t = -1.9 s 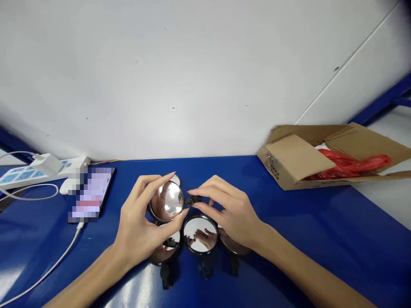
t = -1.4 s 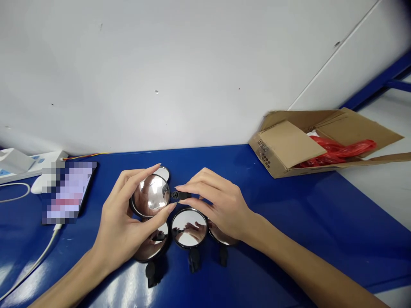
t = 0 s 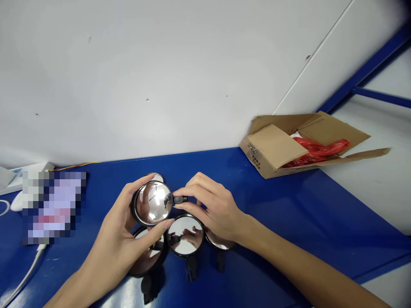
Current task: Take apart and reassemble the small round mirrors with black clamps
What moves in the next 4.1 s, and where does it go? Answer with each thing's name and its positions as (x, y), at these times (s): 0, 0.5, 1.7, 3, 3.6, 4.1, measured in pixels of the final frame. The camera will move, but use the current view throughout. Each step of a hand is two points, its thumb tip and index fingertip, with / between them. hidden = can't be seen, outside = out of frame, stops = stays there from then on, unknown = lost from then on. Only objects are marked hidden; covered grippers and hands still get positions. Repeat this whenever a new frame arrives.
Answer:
round black-rimmed mirror: (153, 203) (159, 190) (159, 190) (225, 224) (221, 230) (219, 230)
small black clamp: (181, 199) (182, 202) (186, 191) (245, 256) (231, 264) hidden
left hand: (168, 217)/(155, 177) (153, 194)/(150, 179) (155, 201)/(156, 184) (148, 193)/(151, 186) (147, 195)/(153, 186) (140, 202)/(163, 184)
right hand: (177, 204)/(174, 197) (176, 208)/(179, 200) (182, 197)/(181, 191) (244, 247)/(256, 268) (226, 248)/(242, 267) (207, 203)/(225, 221)

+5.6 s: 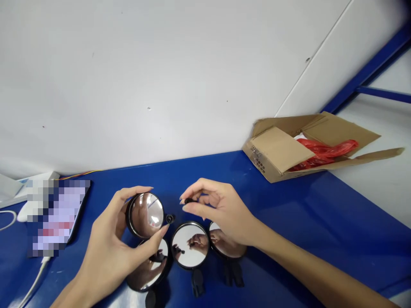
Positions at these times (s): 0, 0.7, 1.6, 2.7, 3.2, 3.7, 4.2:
round black-rimmed mirror: (145, 215) (144, 226) (143, 228) (152, 227) (154, 225) (153, 225) (155, 213)
small black clamp: (189, 202) (185, 214) (185, 224) (187, 225) (186, 226) (186, 227) (189, 220)
left hand: (166, 220)/(149, 190) (162, 229)/(150, 200) (163, 231)/(145, 201) (171, 230)/(157, 200) (175, 231)/(159, 200) (175, 232)/(159, 198) (171, 224)/(154, 188)
right hand: (183, 207)/(183, 201) (177, 225)/(171, 212) (177, 237)/(170, 219) (178, 234)/(173, 225) (179, 235)/(174, 226) (179, 234)/(174, 225) (185, 221)/(181, 214)

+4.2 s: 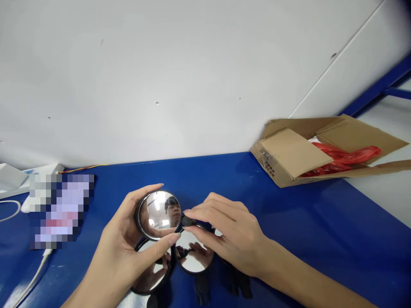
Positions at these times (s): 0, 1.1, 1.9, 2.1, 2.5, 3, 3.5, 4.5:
round black-rimmed mirror: (159, 214) (182, 238) (191, 246) stops
small black clamp: (195, 223) (202, 263) (201, 286) stops
left hand: (177, 227)/(160, 187) (165, 245)/(185, 222) (159, 223)/(170, 205) (161, 226)/(174, 210) (169, 227)/(178, 224) (171, 233)/(180, 218) (169, 228)/(177, 220) (133, 305)/(163, 241)
right hand: (191, 225)/(187, 217) (192, 250)/(189, 246) (183, 295)/(191, 257) outside/(191, 256) (200, 255)/(198, 230) (241, 302)/(216, 222) (239, 292)/(224, 205) (210, 189)/(202, 184)

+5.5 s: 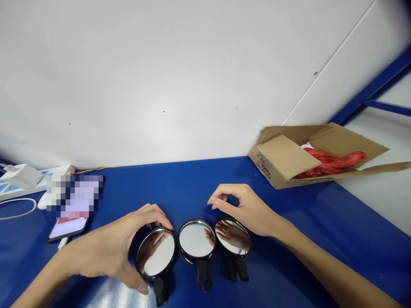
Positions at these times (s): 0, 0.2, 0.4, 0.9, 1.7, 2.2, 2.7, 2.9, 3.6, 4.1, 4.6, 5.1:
round black-rimmed mirror: (155, 253) (155, 253) (155, 253) (156, 252) (157, 234) (161, 206) (168, 212) (154, 205) (154, 232) (150, 205) (155, 202) (161, 192)
small black clamp: (159, 291) (159, 291) (159, 291) (159, 290) (166, 265) (186, 218) (195, 221) (182, 211) (175, 234) (197, 194) (202, 187) (205, 184)
left hand: (138, 295)/(170, 235) (137, 293)/(170, 234) (138, 293)/(169, 235) (138, 295)/(171, 232) (153, 262)/(168, 213) (174, 215)/(157, 185) (180, 219)/(167, 190) (169, 214)/(157, 184) (164, 232)/(176, 225) (160, 207)/(155, 188) (163, 205)/(160, 185) (168, 201)/(163, 179)
right hand: (211, 199)/(210, 206) (210, 202)/(211, 211) (211, 200)/(210, 208) (212, 194)/(214, 205) (213, 193)/(217, 205) (207, 219)/(197, 195) (193, 222)/(192, 217) (185, 212)/(180, 212) (178, 254)/(180, 261) (192, 197)/(185, 191) (199, 186)/(193, 184) (200, 184)/(195, 183)

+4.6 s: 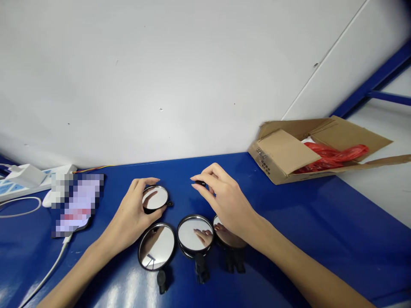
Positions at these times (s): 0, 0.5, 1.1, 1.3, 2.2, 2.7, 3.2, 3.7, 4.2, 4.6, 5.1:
round black-rimmed mirror: (155, 198) (161, 189) (171, 182) stops
small black clamp: (200, 183) (203, 180) (205, 177) (205, 177) (205, 179) (205, 181) (204, 182) (199, 187) (181, 202) (176, 204) (172, 208)
left hand: (163, 201)/(159, 182) (168, 197)/(163, 176) (175, 194)/(172, 163) (174, 192)/(174, 164) (174, 196)/(182, 166) (181, 198)/(180, 169) (182, 197)/(177, 166) (166, 190)/(163, 175) (175, 210)/(186, 196) (176, 209)/(174, 205) (176, 206)/(171, 208)
right hand: (197, 182)/(191, 180) (199, 180)/(193, 179) (203, 177)/(199, 176) (203, 177)/(200, 175) (203, 180)/(201, 178) (201, 180)/(201, 179) (199, 182)/(200, 182) (193, 190)/(190, 182) (183, 207)/(173, 190) (188, 198)/(176, 190) (195, 186)/(185, 183)

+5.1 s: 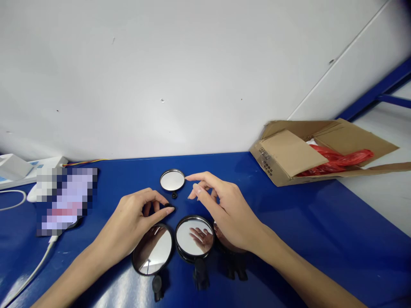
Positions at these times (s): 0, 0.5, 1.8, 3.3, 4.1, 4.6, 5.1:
small black clamp: (170, 208) (171, 209) (178, 207) hidden hidden hidden (191, 196)
left hand: (174, 207)/(168, 207) (174, 205)/(171, 208) (174, 205)/(179, 203) (157, 202)/(174, 185) (154, 203)/(175, 186) (155, 208)/(175, 188) (158, 206)/(176, 186)
right hand: (197, 186)/(186, 182) (197, 184)/(187, 183) (191, 194)/(189, 204) (182, 217)/(166, 220) (194, 193)/(181, 197) (194, 192)/(183, 197) (194, 193)/(183, 193)

